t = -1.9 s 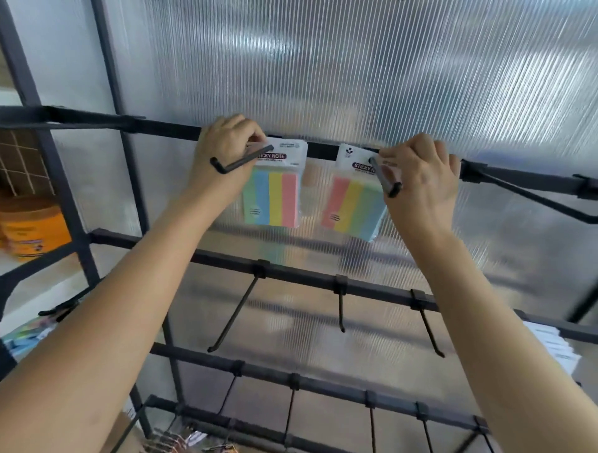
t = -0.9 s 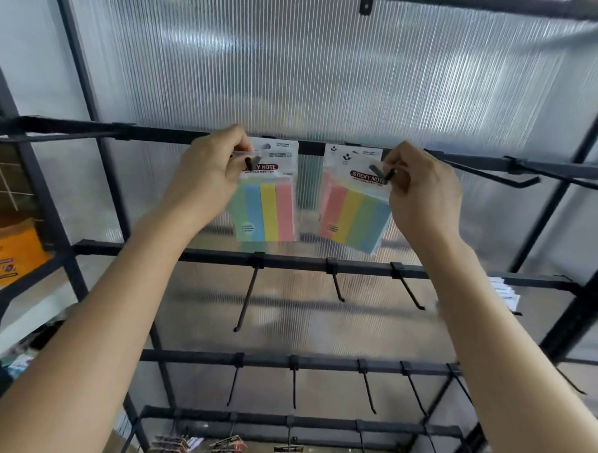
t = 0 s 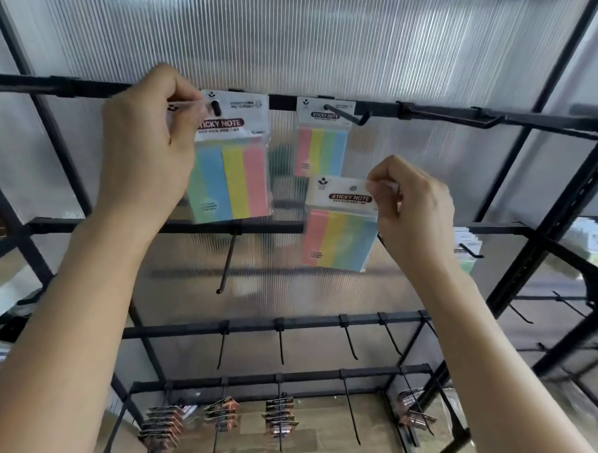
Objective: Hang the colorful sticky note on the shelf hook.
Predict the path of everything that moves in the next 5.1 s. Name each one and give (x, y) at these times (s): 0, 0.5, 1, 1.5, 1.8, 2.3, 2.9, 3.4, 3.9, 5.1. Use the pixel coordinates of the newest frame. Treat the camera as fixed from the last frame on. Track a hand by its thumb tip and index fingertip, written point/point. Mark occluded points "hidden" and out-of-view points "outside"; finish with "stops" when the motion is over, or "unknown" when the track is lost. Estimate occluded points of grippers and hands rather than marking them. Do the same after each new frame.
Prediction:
green-blue-yellow-pink sticky note pack: (227, 159) (243, 171) (342, 262) (483, 316) (560, 360) outside outside outside outside outside
pink-yellow-green-blue sticky note pack: (342, 225) (369, 247) (431, 283) (588, 341) outside outside outside outside outside outside
left hand: (203, 96)/(203, 101) (221, 97)/(228, 109) (333, 223)/(333, 229) (472, 280)/(471, 285) (538, 321)/(543, 327) (591, 347)/(589, 353) outside outside outside outside
right hand: (382, 181)/(374, 186) (405, 204)/(399, 212) (469, 250)/(460, 254) outside/(589, 312) outside outside outside outside outside outside

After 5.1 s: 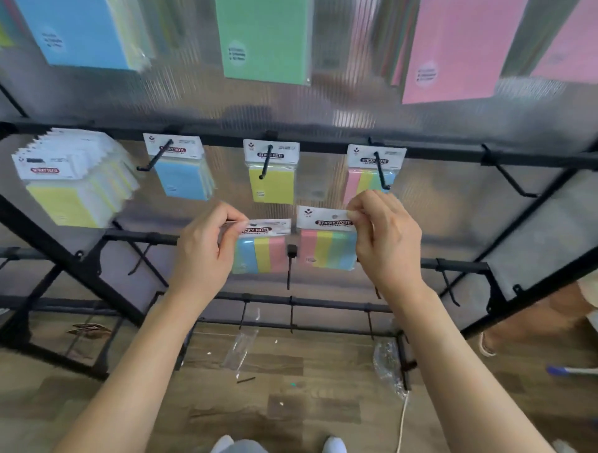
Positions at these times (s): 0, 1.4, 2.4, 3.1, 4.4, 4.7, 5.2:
green-blue-yellow-pink sticky note pack: (261, 247) (336, 236) (382, 218) (381, 213) (376, 181) (376, 181) hidden
pink-yellow-green-blue sticky note pack: (328, 239) (383, 177) (388, 171) (388, 171) hidden hidden hidden
left hand: (241, 217)/(243, 224) (331, 207)/(319, 215) (376, 184)/(373, 188) (377, 183)/(372, 186) (329, 230)/(314, 197) (244, 282)/(222, 253) (7, 371)/outside
right hand: (359, 203)/(355, 215) (394, 156)/(402, 160) (418, 184)/(419, 158) (417, 195)/(416, 164) (381, 242)/(374, 213) (302, 275)/(285, 247) (75, 348)/(60, 308)

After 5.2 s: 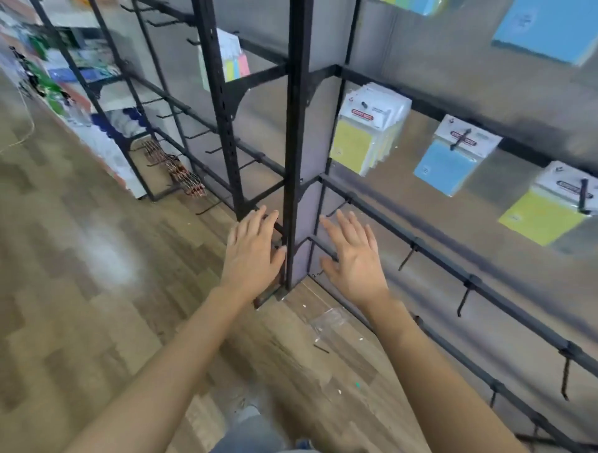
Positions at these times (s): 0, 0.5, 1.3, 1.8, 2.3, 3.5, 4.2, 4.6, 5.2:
yellow-green-blue-pink sticky note pack: hidden hidden outside outside outside outside outside outside (112, 51)
pink-yellow-green-blue sticky note pack: hidden hidden outside outside outside outside outside outside (91, 48)
left hand: (282, 242)/(274, 207) (150, 225)/(136, 196) (90, 102)/(80, 78) (64, 12)/outside outside outside outside outside (90, 15)/(88, 16)
right hand: (324, 254)/(325, 220) (187, 225)/(182, 195) (122, 106)/(116, 78) (84, 14)/outside outside outside outside outside (98, 24)/(107, 38)

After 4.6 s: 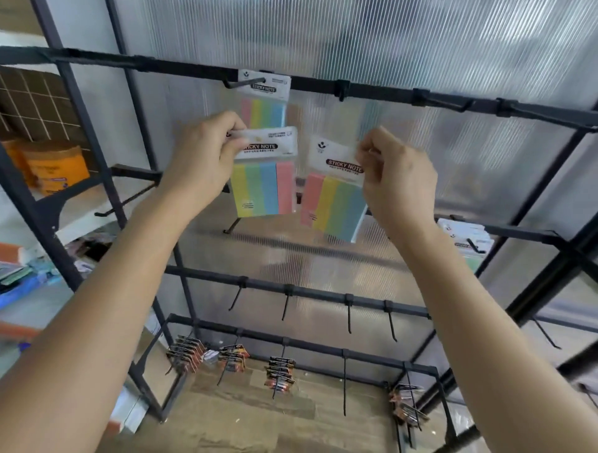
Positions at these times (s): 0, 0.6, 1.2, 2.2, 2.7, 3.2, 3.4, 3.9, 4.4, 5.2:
yellow-green-blue-pink sticky note pack: (264, 174) (396, 298) outside outside outside outside outside outside outside outside
pink-yellow-green-blue sticky note pack: (336, 191) (485, 328) outside outside outside outside outside outside outside hidden
left hand: (241, 131)/(241, 136) (390, 270)/(390, 273) outside outside outside outside outside outside outside outside
right hand: (373, 150)/(365, 153) (529, 301)/(512, 309) outside outside outside outside outside outside outside outside

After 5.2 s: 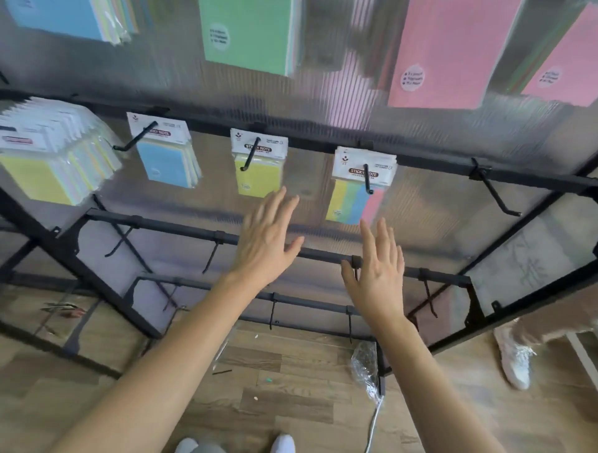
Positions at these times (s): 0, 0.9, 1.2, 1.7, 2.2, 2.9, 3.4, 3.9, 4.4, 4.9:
left hand: (299, 238)/(292, 199) outside outside outside outside outside outside outside outside outside
right hand: (346, 261)/(364, 220) outside outside outside outside outside outside outside outside unknown

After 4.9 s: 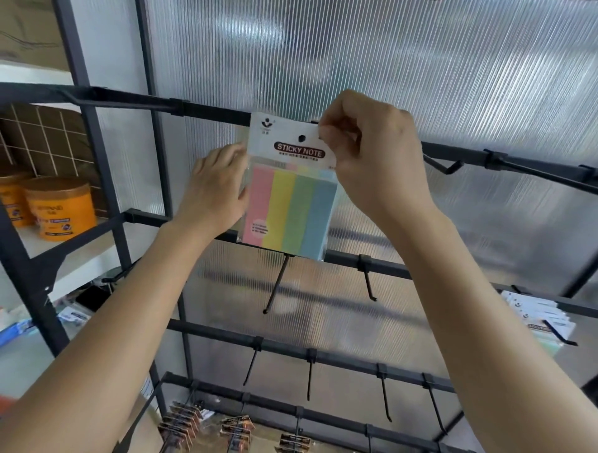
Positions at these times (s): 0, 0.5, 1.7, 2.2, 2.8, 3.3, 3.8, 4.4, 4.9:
pink-yellow-green-blue sticky note pack: (292, 189) (340, 238) (356, 254) (405, 311) (480, 423) outside outside outside outside
pink-yellow-green-blue sticky note pack: hidden (313, 162) (299, 189) (329, 256) (391, 381) outside outside outside outside
left hand: (240, 190)/(240, 165) (289, 152)/(292, 115) (288, 134)/(285, 141) (310, 195)/(302, 202) (383, 343)/(374, 348) (558, 447)/(539, 448) outside outside outside
right hand: (333, 128)/(321, 131) (377, 195)/(369, 197) (396, 209)/(386, 213) (461, 267)/(446, 266) (537, 395)/(531, 402) outside outside outside outside

